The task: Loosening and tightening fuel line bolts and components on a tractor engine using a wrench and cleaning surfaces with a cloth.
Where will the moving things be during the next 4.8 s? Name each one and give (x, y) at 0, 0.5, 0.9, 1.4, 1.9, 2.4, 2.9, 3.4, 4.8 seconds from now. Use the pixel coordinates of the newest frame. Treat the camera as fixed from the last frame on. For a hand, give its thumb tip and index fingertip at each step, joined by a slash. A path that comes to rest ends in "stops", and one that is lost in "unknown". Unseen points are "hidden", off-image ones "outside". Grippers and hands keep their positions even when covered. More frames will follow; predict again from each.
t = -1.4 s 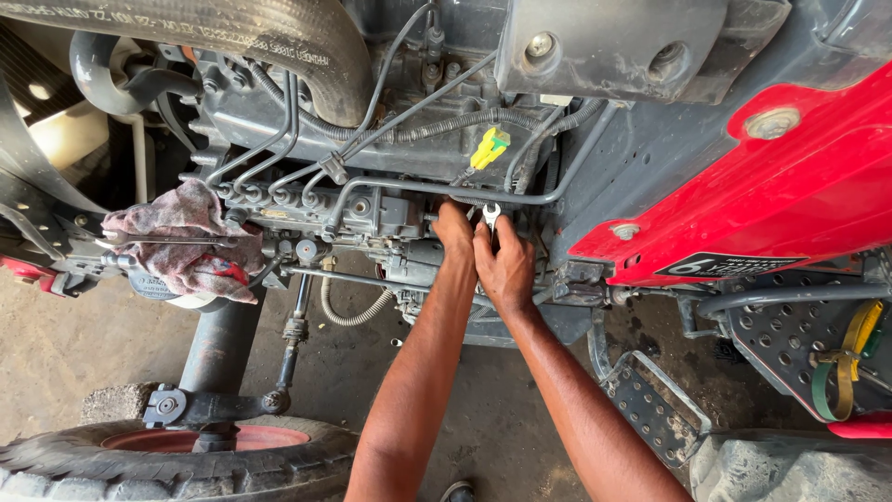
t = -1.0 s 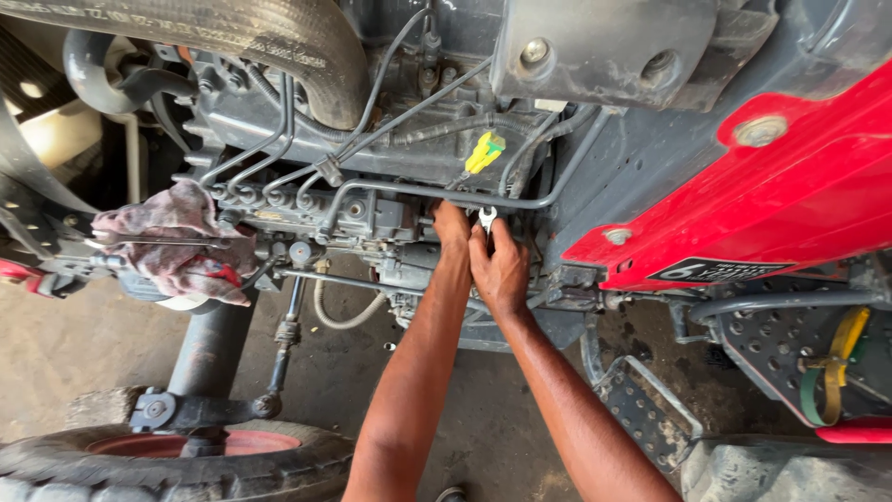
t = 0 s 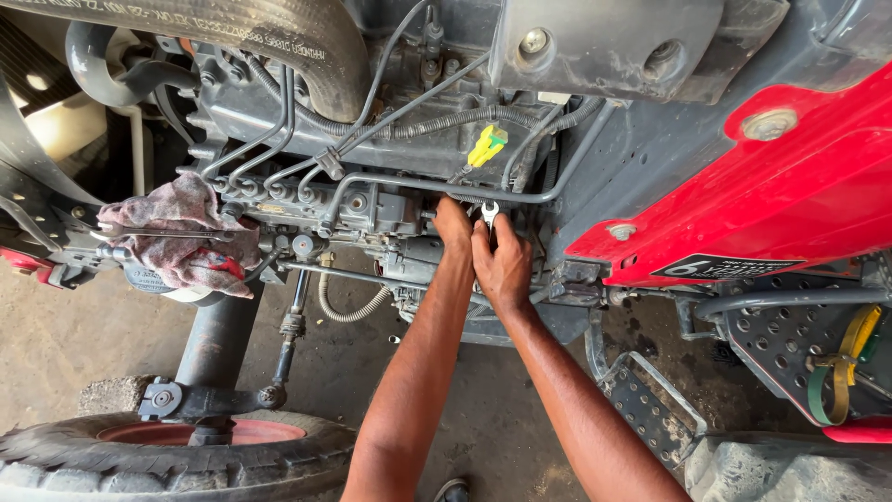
small silver open-end wrench: (489, 218) (481, 214) (466, 234) (242, 479) (198, 484) (156, 488) stops
stained pink cloth: (180, 236) (180, 236) (180, 236) (180, 236) (180, 236) (172, 236) (220, 282) (378, 429) (786, 421)
left hand: (446, 190)/(462, 193) (460, 198)/(466, 202) (445, 261)/(434, 241) (184, 477)/(192, 475) outside (168, 414)/(165, 388) (180, 410)/(175, 383) (343, 454)/(347, 403) (819, 373)/(810, 374)
right hand: (478, 223)/(489, 234) (470, 221)/(480, 231) (443, 255)/(449, 262) (210, 469)/(202, 471) (137, 501)/(122, 498) (152, 275)/(164, 242) (199, 272)/(208, 257) (366, 421)/(353, 417) (847, 371)/(843, 359)

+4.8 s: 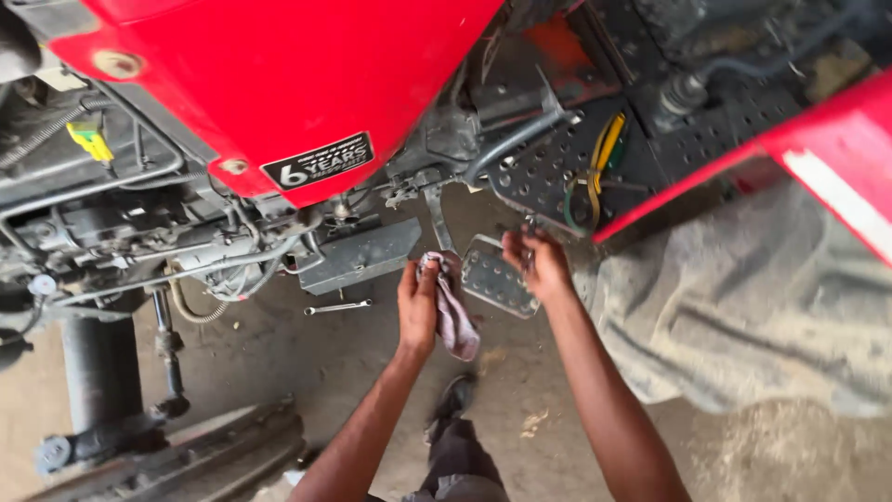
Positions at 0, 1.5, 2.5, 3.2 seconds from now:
stained pink cloth: (450, 307) outside (417, 378) (406, 372)
yellow-handled strap wrench with green strap: (595, 173) (595, 173) (595, 173) (569, 188)
left hand: (431, 263)/(439, 264) outside (388, 344)/(395, 316) (387, 351)/(393, 326)
right hand: (527, 235)/(523, 226) outside (516, 231)/(523, 222) (577, 167)/(576, 169)

